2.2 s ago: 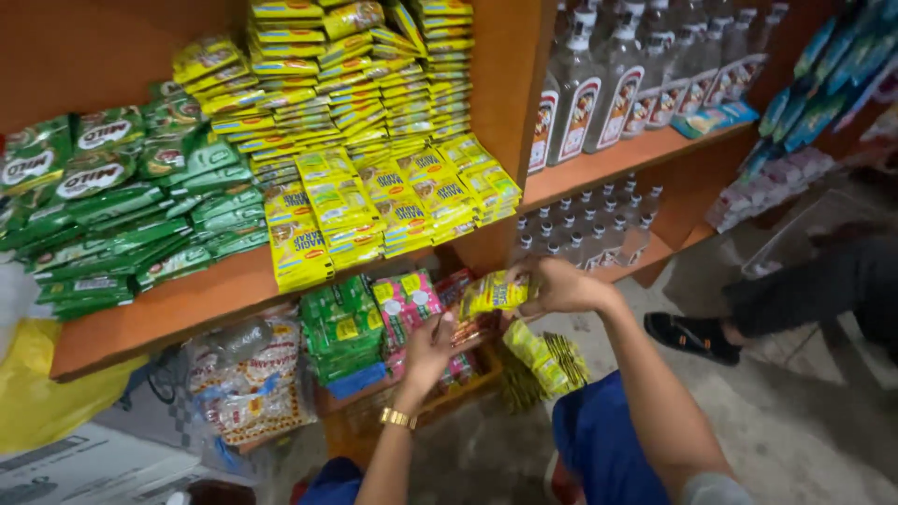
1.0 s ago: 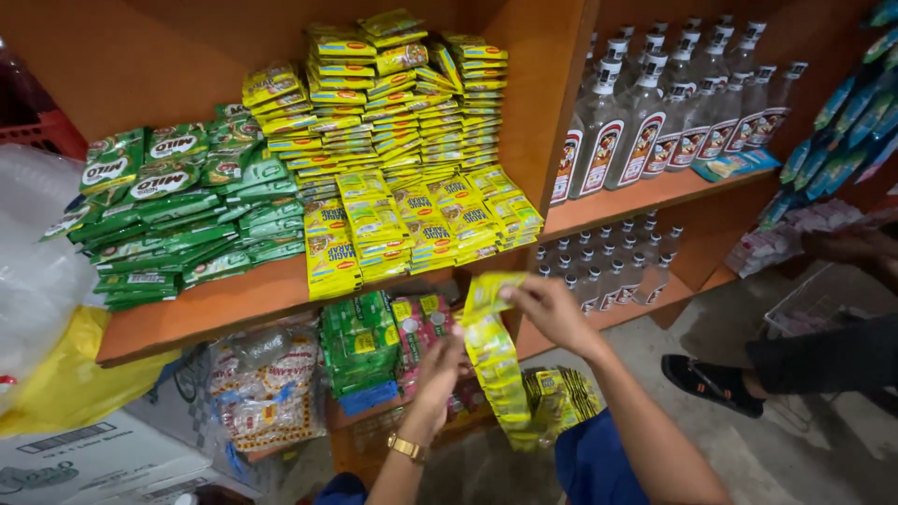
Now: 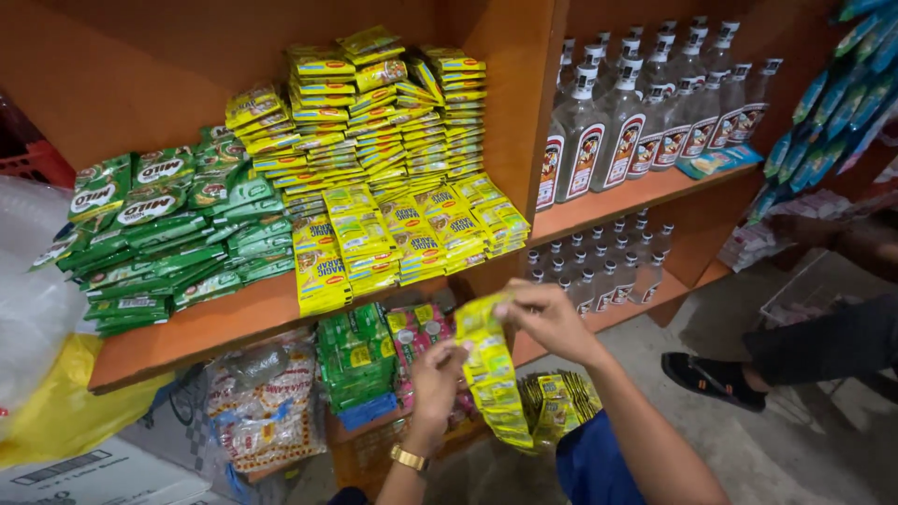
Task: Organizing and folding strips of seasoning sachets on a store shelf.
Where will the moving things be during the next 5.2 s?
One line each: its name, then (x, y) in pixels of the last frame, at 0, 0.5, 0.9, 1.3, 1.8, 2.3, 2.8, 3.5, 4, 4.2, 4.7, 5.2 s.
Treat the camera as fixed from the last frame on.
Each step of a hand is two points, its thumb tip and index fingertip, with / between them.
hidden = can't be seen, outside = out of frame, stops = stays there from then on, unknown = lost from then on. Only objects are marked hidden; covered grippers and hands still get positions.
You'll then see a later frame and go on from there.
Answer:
yellow Magic Sarap sachet strip: (490, 365) (461, 364) (477, 353) (467, 361) (489, 328) (515, 318) (492, 397) (497, 386) (484, 372) (472, 361) (467, 355) (462, 357)
left hand: (466, 350)/(471, 349) (419, 342)/(421, 329) (429, 336)/(437, 327) (439, 332)/(437, 325) (485, 359)/(486, 342) (472, 359)/(474, 352) (428, 348)/(437, 344) (453, 353)/(449, 348) (445, 349)/(456, 340) (455, 346)/(453, 333) (455, 346)/(448, 329) (440, 336)/(448, 330)
right hand: (501, 302)/(505, 313) (479, 336)/(470, 322) (469, 314)/(468, 318) (461, 331)/(456, 322) (494, 289)/(488, 288) (533, 281)/(524, 279) (513, 387)/(509, 378) (522, 401)/(518, 389) (480, 326)/(484, 327) (468, 332)/(471, 318) (471, 333)/(469, 309) (468, 341)/(462, 308)

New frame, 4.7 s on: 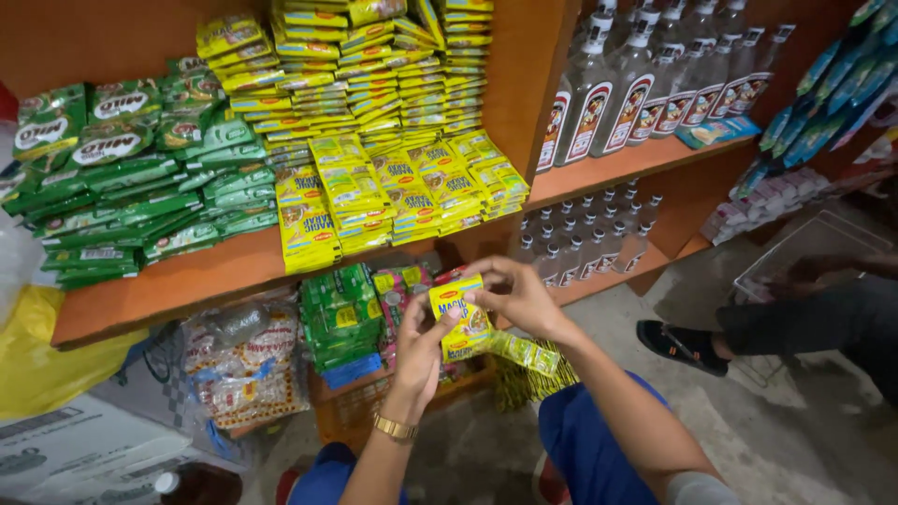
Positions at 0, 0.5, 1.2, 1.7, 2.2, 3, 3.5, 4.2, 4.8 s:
yellow Magic Sarap sachet strip: (463, 318) (459, 320) (460, 317) (481, 306) (493, 307) (449, 301) (458, 325) (364, 314) (421, 315)
left hand: (452, 309)/(444, 291) (436, 298)/(443, 292) (433, 297)/(443, 295) (450, 309)/(439, 282) (476, 318)/(481, 309) (458, 302)/(461, 287) (468, 309)/(463, 296) (362, 303)/(364, 277) (409, 296)/(413, 282)
right hand: (469, 296)/(466, 271) (466, 304)/(460, 270) (459, 286)/(469, 285) (484, 267)/(488, 271) (496, 249)/(494, 262) (483, 259)/(461, 248) (481, 264)/(452, 257) (466, 349)/(473, 347) (466, 285)/(463, 278)

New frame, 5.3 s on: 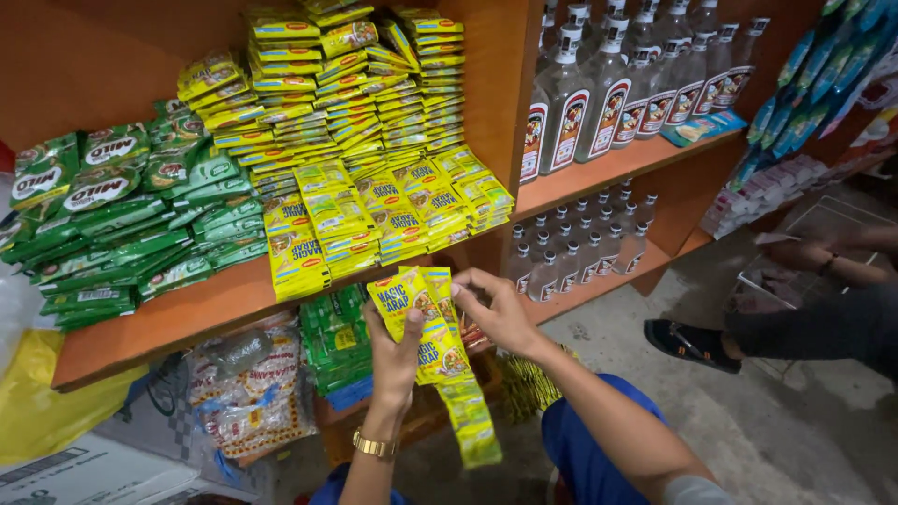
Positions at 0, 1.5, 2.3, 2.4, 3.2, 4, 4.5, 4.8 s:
yellow Magic Sarap sachet strip: (427, 334) (431, 338) (351, 341) (348, 340) (422, 342) (439, 346) (426, 333) (421, 327)
left hand: (414, 310)/(396, 294) (440, 316)/(426, 295) (301, 318)/(304, 288) (294, 319)/(300, 289) (425, 327)/(417, 304) (450, 326)/(432, 293) (418, 304)/(408, 290) (406, 296)/(396, 286)
right hand: (452, 289)/(450, 292) (445, 290)/(425, 281) (454, 380)/(445, 373) (463, 376)/(456, 365) (458, 287)/(450, 280) (460, 304)/(446, 307) (431, 299)/(428, 272) (417, 337)/(419, 280)

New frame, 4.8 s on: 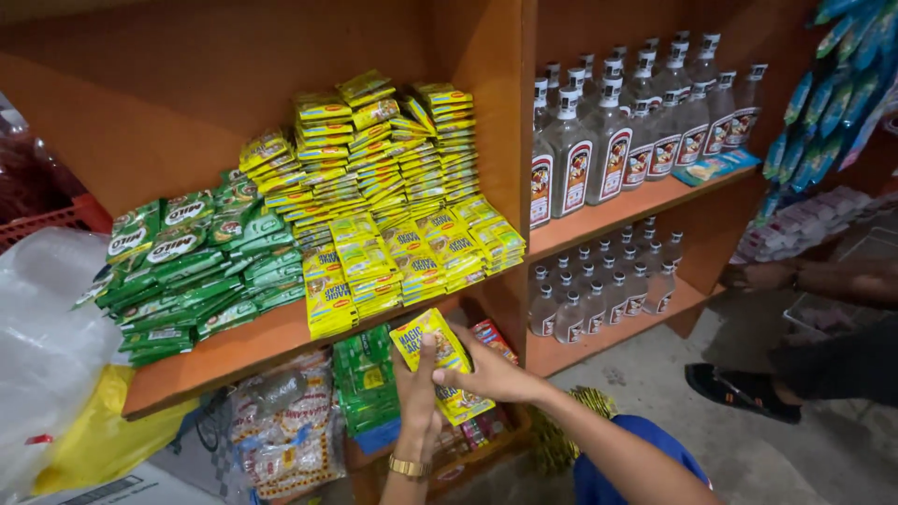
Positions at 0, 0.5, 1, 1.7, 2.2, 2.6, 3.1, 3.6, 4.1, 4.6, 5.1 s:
yellow Magic Sarap sachet strip: (442, 368) (462, 370) (443, 367) (439, 364) (439, 360) (460, 351) (475, 386) (473, 397) (486, 402) (487, 398) (493, 408)
left hand: (427, 338)/(418, 329) (446, 363)/(454, 340) (458, 366)/(444, 329) (458, 368)/(449, 329) (456, 365)/(451, 325) (483, 370)/(443, 327) (477, 366)/(478, 344) (473, 366)/(475, 341) (497, 374)/(492, 344) (515, 397)/(492, 333) (516, 397)/(504, 355)
right hand: (437, 377)/(439, 322) (457, 373)/(440, 322) (457, 363)/(445, 312) (465, 327)/(458, 317) (462, 330)/(460, 307) (481, 319)/(469, 311) (474, 323)/(457, 322) (461, 344)/(450, 338) (471, 322)/(476, 348) (485, 316)/(499, 341) (480, 309)/(480, 344)

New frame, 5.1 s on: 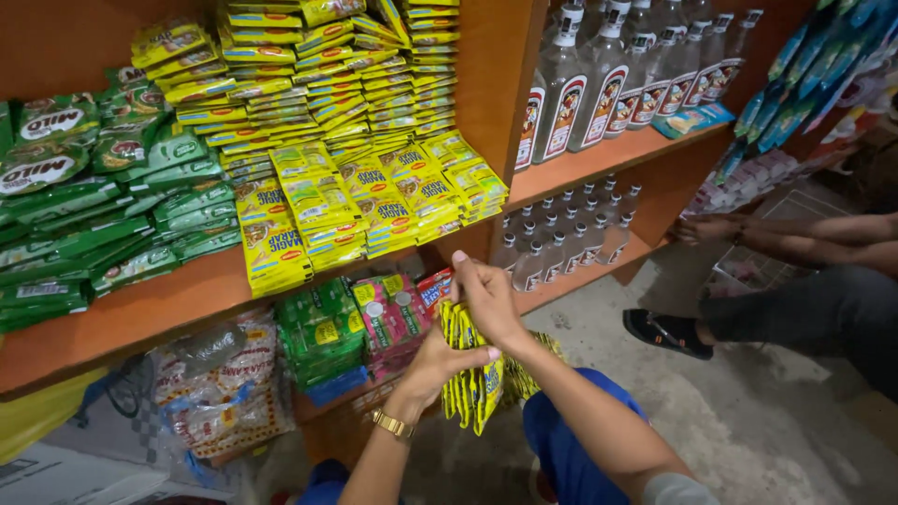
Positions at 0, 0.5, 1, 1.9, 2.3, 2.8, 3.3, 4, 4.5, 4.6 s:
yellow Magic Sarap sachet strip: (470, 365) (454, 339) (438, 340) (434, 317) (426, 302) (444, 302) (443, 313) (440, 320) (427, 317) (427, 314)
left hand: (495, 354)/(483, 308) (445, 316)/(455, 300) (428, 308)/(435, 285) (424, 293)/(419, 273) (428, 291)/(420, 273) (443, 298)/(427, 270) (458, 309)/(437, 277) (432, 291)/(439, 277) (418, 287)/(427, 270) (417, 289)/(426, 274)
right hand: (461, 258)/(457, 296) (473, 247)/(446, 254) (427, 285)/(411, 267) (441, 268)/(424, 274) (449, 264)/(442, 247) (442, 285)/(436, 269) (453, 275)/(433, 265) (460, 254)/(437, 234) (433, 288)/(437, 244) (436, 285)/(431, 243)

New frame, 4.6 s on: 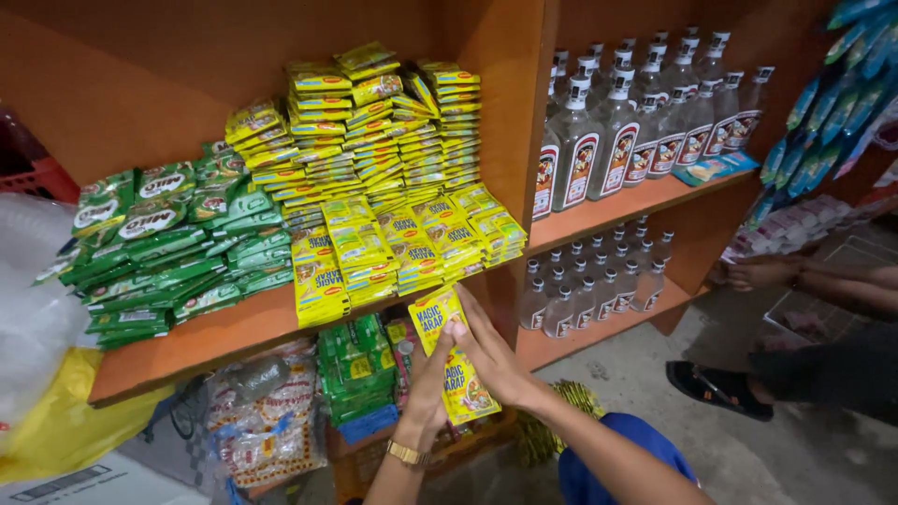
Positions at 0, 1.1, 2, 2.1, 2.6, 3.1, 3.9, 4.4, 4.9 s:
yellow Magic Sarap sachet strip: (455, 353) (450, 231) (406, 222) (401, 222) (400, 231) (392, 230) (402, 228) stops
left hand: (445, 330)/(455, 316) (441, 272)/(403, 234) (401, 282)/(390, 239) (400, 283)/(389, 240) (407, 281)/(387, 243) (410, 283)/(386, 244) (488, 356)/(491, 333) (501, 405)/(502, 404) (498, 403)/(501, 391)
right hand: (460, 325)/(458, 288) (447, 206)/(442, 203) (392, 206)/(414, 205) (389, 204)/(419, 184) (385, 208)/(395, 193) (396, 215)/(399, 199) (512, 348)/(509, 356) (492, 366)/(495, 371) (485, 368)/(488, 373)

